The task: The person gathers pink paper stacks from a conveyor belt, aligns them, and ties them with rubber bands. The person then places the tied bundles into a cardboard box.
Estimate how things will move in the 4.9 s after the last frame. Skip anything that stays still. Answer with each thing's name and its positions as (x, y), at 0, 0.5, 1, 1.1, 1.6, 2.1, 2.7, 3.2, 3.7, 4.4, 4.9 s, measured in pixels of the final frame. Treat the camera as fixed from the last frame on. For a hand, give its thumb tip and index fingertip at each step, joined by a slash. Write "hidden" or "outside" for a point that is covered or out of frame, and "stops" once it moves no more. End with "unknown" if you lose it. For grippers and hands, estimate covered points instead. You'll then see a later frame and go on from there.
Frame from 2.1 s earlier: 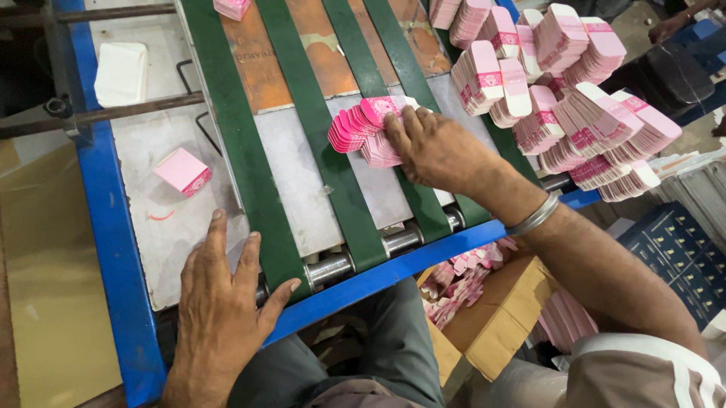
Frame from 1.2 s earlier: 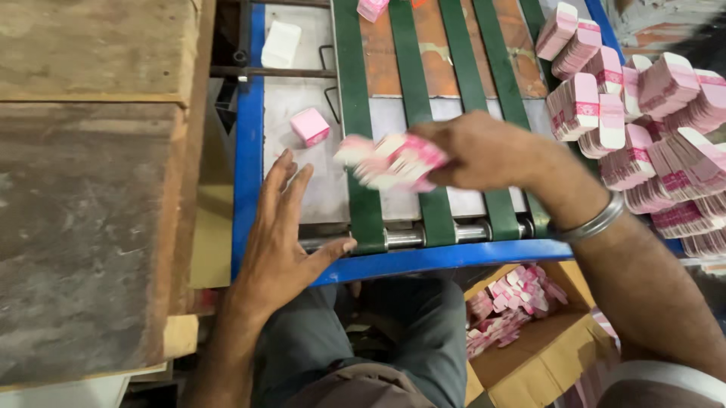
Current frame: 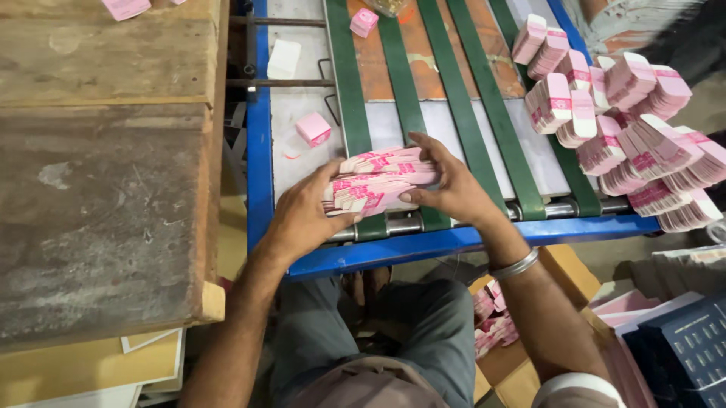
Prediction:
stack of flat pink paper cartons: (381, 181) (372, 179) (368, 182) (369, 186) (369, 179) (367, 181) (364, 181) (365, 181) (367, 180) (369, 186) (366, 181)
left hand: (357, 217)/(338, 159) (358, 224)/(334, 156) (358, 230)/(321, 154) (358, 233)/(321, 157) (354, 222)/(323, 154) (356, 233)/(326, 152) (351, 223)/(329, 152) (353, 223)/(330, 152) (343, 221)/(328, 153) (351, 225)/(327, 145) (363, 227)/(329, 147)
right hand: (401, 203)/(410, 138) (397, 194)/(396, 144) (385, 202)/(385, 155) (386, 205)/(388, 152) (380, 209)/(396, 145) (380, 210)/(403, 138) (379, 211)/(390, 146) (393, 203)/(384, 166) (383, 203)/(408, 146) (381, 215)/(396, 160) (373, 225)/(398, 162)

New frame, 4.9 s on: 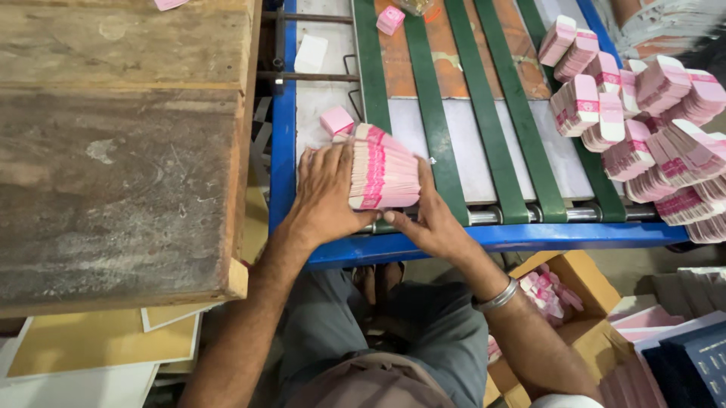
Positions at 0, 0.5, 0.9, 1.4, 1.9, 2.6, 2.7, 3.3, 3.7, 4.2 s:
stack of flat pink paper cartons: (382, 171) (384, 179) (387, 177) (395, 173) (394, 168) (392, 168) (393, 163) (397, 167) stops
left hand: (377, 217)/(347, 134) (377, 222)/(346, 130) (383, 215)/(362, 143) (387, 212)/(354, 122) (389, 210)/(353, 119) (392, 205)/(353, 125) (392, 203)/(355, 124) (390, 207)/(354, 129) (392, 209)/(353, 133) (392, 208)/(366, 141)
right hand: (387, 216)/(417, 154) (389, 211)/(405, 160) (390, 205)/(401, 153) (400, 208)/(424, 134) (427, 164)/(427, 135) (428, 164)/(427, 135) (426, 157)/(422, 131) (417, 170)/(430, 132) (412, 180)/(429, 136) (413, 176)/(421, 145)

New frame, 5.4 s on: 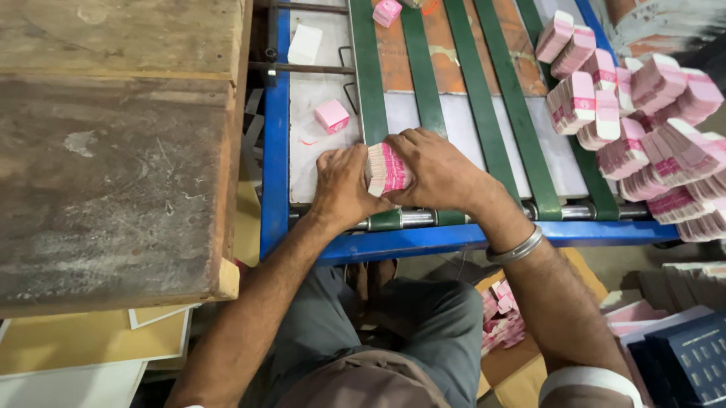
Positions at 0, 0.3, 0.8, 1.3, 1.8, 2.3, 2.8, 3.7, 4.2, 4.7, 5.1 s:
stack of flat pink paper cartons: (392, 169) (392, 169) (393, 173) (410, 172) stops
left hand: (393, 202)/(370, 159) (397, 209)/(374, 140) (392, 202)/(374, 153) (381, 178)/(382, 153) (383, 177)/(381, 151) (384, 170)/(383, 147) (382, 173)/(383, 148) (390, 175)/(384, 149) (392, 173)/(384, 147) (388, 175)/(386, 147) (395, 177)/(384, 147)
right hand: (392, 200)/(386, 137) (394, 198)/(387, 139) (387, 209)/(385, 139) (417, 229)/(425, 216) (407, 226)/(409, 207) (406, 230)/(404, 216) (403, 226)/(409, 213) (400, 224)/(407, 209) (400, 224)/(408, 207) stops

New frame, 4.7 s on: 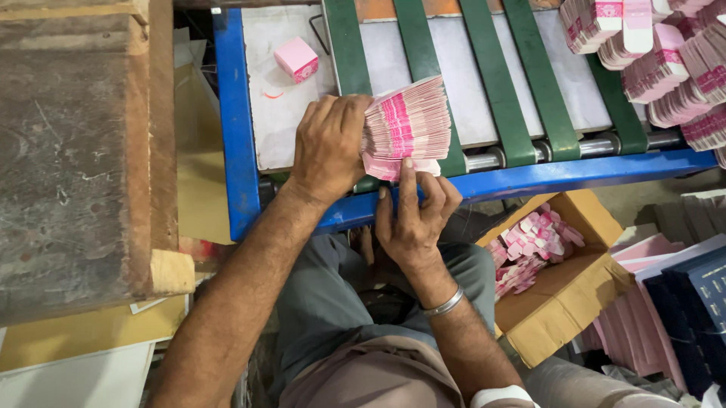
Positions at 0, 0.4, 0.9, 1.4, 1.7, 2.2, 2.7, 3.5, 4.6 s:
left hand: (375, 135)/(368, 101) (383, 137)/(366, 101) (383, 134)/(367, 99) (388, 138)/(369, 100) (391, 137)/(369, 99) (387, 133)/(368, 98) (380, 136)/(365, 98) (384, 136)/(364, 97) (376, 135)/(360, 99)

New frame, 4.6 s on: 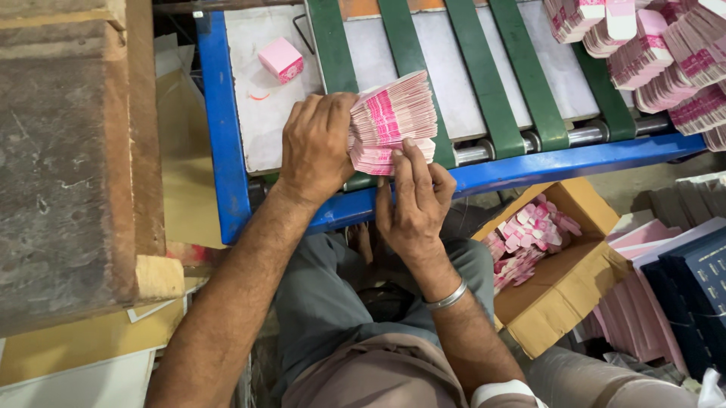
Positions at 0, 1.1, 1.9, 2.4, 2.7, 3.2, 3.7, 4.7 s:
right hand: (390, 177)/(399, 151) (385, 176)/(398, 142) (388, 176)/(396, 145) (384, 177)/(401, 137) (385, 175)/(395, 136) (389, 174)/(394, 141) stops

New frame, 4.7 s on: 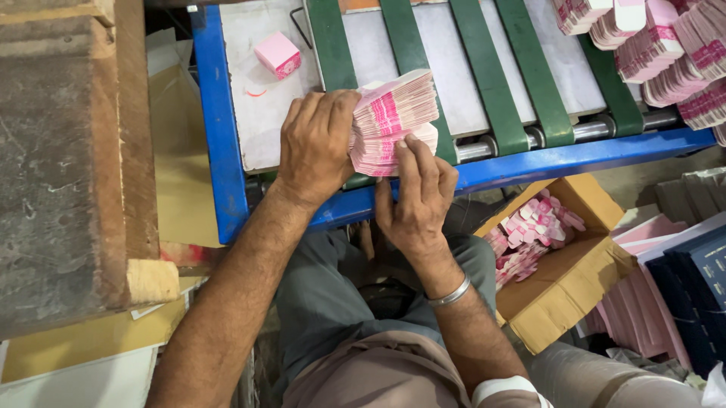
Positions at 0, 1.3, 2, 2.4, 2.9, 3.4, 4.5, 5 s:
right hand: (388, 174)/(401, 143) (391, 169)/(401, 136) (390, 171)/(397, 135) stops

